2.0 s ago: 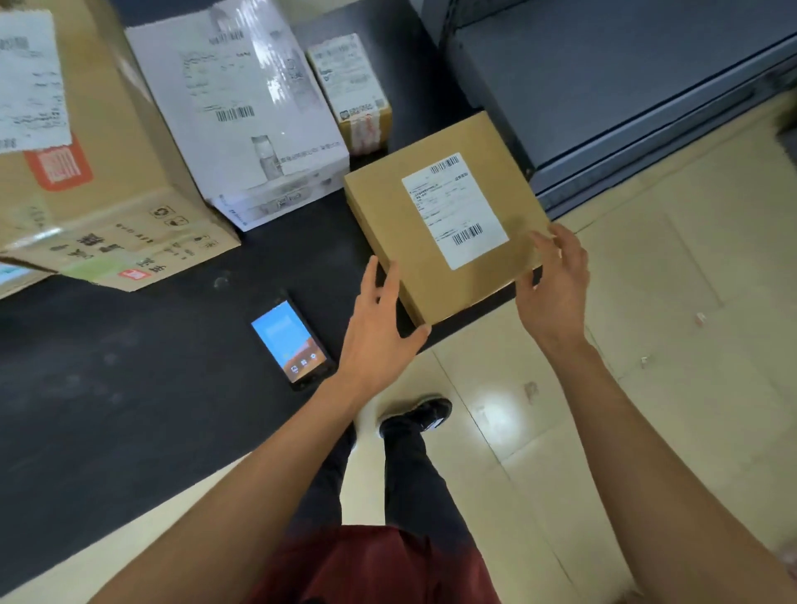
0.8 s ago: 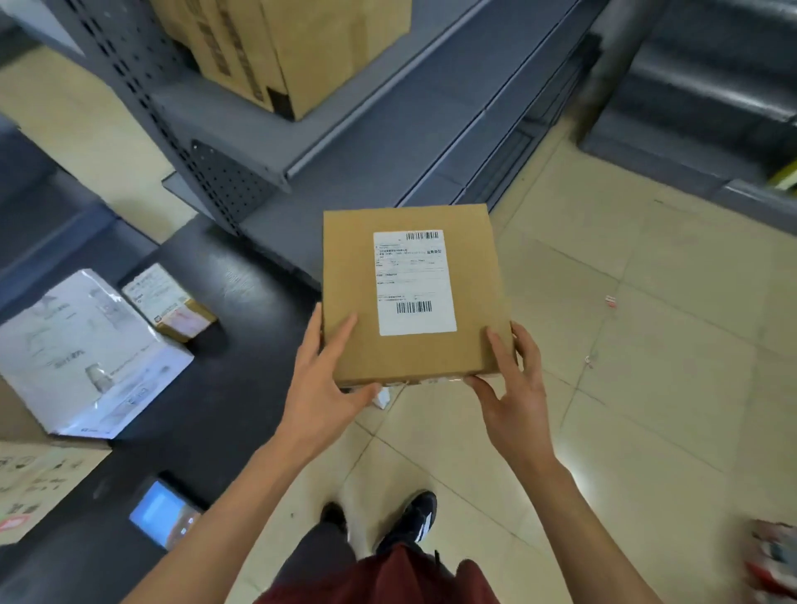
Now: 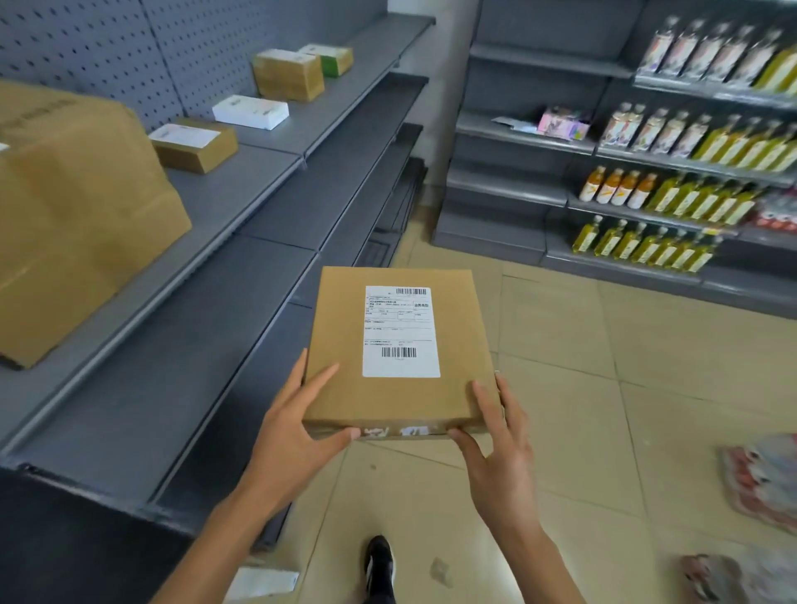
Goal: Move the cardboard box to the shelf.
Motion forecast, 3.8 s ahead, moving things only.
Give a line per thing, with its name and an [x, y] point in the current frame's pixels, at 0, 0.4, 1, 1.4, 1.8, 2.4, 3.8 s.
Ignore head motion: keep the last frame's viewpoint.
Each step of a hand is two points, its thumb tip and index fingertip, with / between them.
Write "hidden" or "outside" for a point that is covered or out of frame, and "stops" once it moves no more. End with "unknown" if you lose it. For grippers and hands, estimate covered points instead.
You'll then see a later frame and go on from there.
flat square cardboard box: [400, 349] [470, 271] [528, 188] [492, 169] [470, 130] [466, 102] [368, 77]
left hand: [359, 435]/[338, 361] [434, 323]/[421, 264] [518, 217]/[511, 169] [494, 184]/[481, 146] [467, 134]/[454, 101] [474, 91]/[460, 64] [402, 43]/[387, 28]
right hand: [454, 430]/[474, 383] [515, 338]/[540, 297] [578, 228]/[598, 192] [544, 187]/[557, 154] [509, 141]/[519, 112] [506, 98]/[513, 71] [421, 40]/[414, 23]

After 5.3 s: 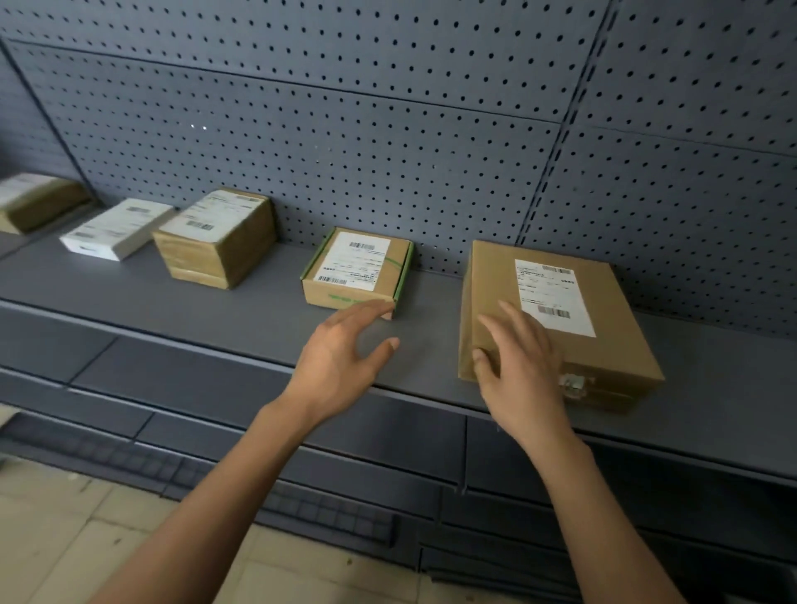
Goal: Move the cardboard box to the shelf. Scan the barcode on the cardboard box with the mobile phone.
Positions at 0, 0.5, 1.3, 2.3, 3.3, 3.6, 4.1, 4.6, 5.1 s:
left hand: [384, 338]/[383, 302] [38, 352]/[35, 308] outside outside outside outside outside outside outside
right hand: [468, 353]/[472, 318] [142, 341]/[134, 306] outside outside outside outside outside outside outside

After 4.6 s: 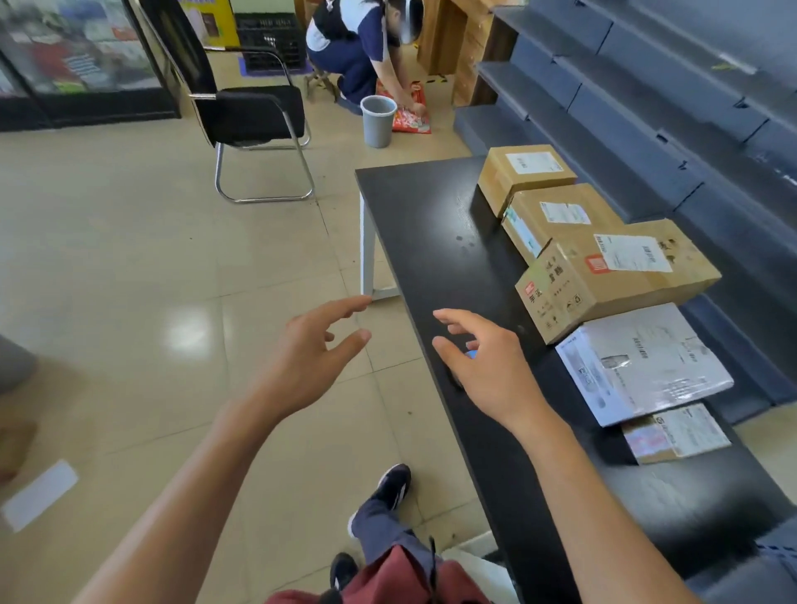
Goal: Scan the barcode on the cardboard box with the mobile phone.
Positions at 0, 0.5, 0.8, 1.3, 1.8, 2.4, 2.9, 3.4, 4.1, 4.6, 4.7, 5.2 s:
black mobile phone: [468, 357] [468, 357] [468, 357] [468, 357] [481, 361] [483, 362] [490, 328] [484, 231] [502, 166] [498, 159] stops
left hand: [365, 325]/[371, 293] [438, 253]/[449, 235] [456, 252]/[468, 243] [472, 292]/[485, 296] [484, 314]/[494, 320] [491, 314]/[502, 321] [477, 265]/[488, 273] [475, 188]/[487, 193] [487, 163]/[502, 162] [478, 173]/[498, 165] stops
right hand: [440, 337]/[437, 310] [475, 277]/[478, 261] [488, 292]/[492, 282] [485, 343]/[510, 353] [471, 351]/[508, 380] [458, 349]/[500, 376] [468, 319]/[506, 342] [463, 220]/[505, 237] [483, 158]/[504, 174] [478, 152]/[501, 168] stops

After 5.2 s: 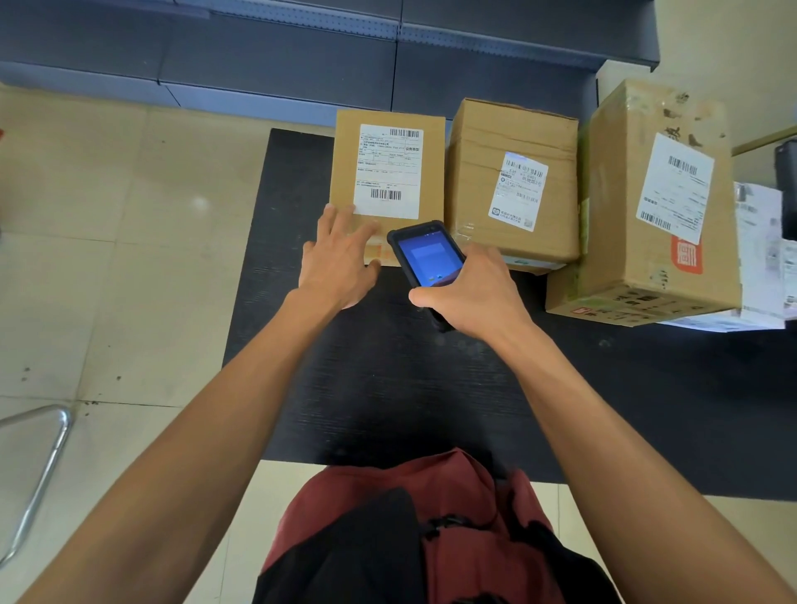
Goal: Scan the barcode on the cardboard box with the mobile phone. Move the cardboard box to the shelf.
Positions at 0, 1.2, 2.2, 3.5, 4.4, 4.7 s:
small rectangular cardboard box: [387, 182] [387, 182] [386, 182] [696, 160] outside outside
black mobile phone: [431, 262] [429, 326] [420, 359] [420, 359] hidden hidden
left hand: [372, 261]/[372, 227] [370, 262]/[372, 228] [359, 244]/[352, 198] [614, 273]/[682, 186] outside outside
right hand: [413, 297]/[448, 269] [420, 364]/[457, 312] [422, 266]/[443, 220] [703, 314]/[784, 264] outside outside

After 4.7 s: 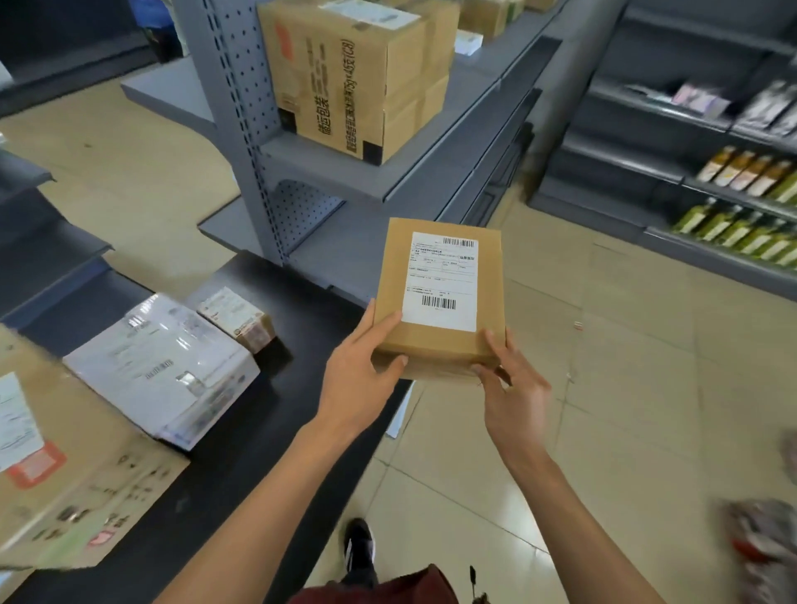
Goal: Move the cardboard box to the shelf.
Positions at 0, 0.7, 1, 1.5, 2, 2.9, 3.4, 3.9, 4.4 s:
small rectangular cardboard box: [440, 294] [573, 248] [605, 229] [559, 202] [509, 176] [459, 206] [417, 211] [385, 208] [381, 206]
left hand: [401, 362]/[398, 308] [530, 296]/[534, 253] [562, 280]/[565, 241] [528, 250]/[523, 217] [493, 227]/[478, 199] [452, 255]/[435, 241] [411, 244]/[392, 233] [375, 231]/[361, 220] [374, 228]/[357, 217]
right hand: [479, 371]/[489, 332] [593, 319]/[607, 290] [620, 293]/[628, 267] [582, 248]/[581, 225] [532, 212]/[527, 192] [474, 223]/[462, 214] [429, 219]/[418, 211] [396, 207]/[386, 198] [393, 206]/[382, 194]

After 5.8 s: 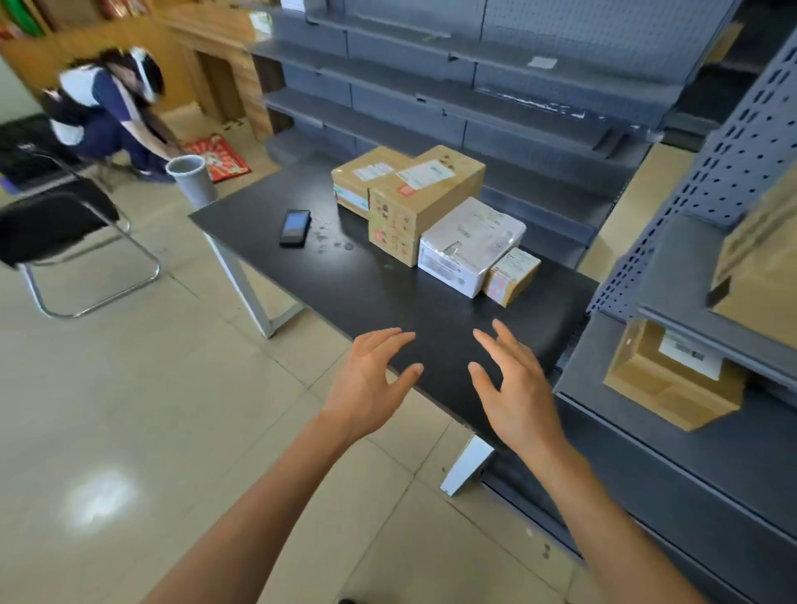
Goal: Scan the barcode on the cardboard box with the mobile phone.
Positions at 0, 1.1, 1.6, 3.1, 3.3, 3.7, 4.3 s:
black mobile phone: [295, 228] [295, 228] [295, 228] [295, 228] [295, 228] [295, 224] [306, 211]
left hand: [416, 363]/[410, 331] [237, 227]/[228, 200] [207, 190]/[205, 175] [285, 189]/[294, 186] [285, 194]/[294, 194] [284, 190]/[294, 190] [309, 175]/[316, 177]
right hand: [475, 364]/[476, 332] [282, 219]/[283, 190] [245, 191]/[245, 170] [299, 223]/[317, 220] [290, 227]/[313, 228] [276, 233]/[311, 224] [289, 216]/[323, 212]

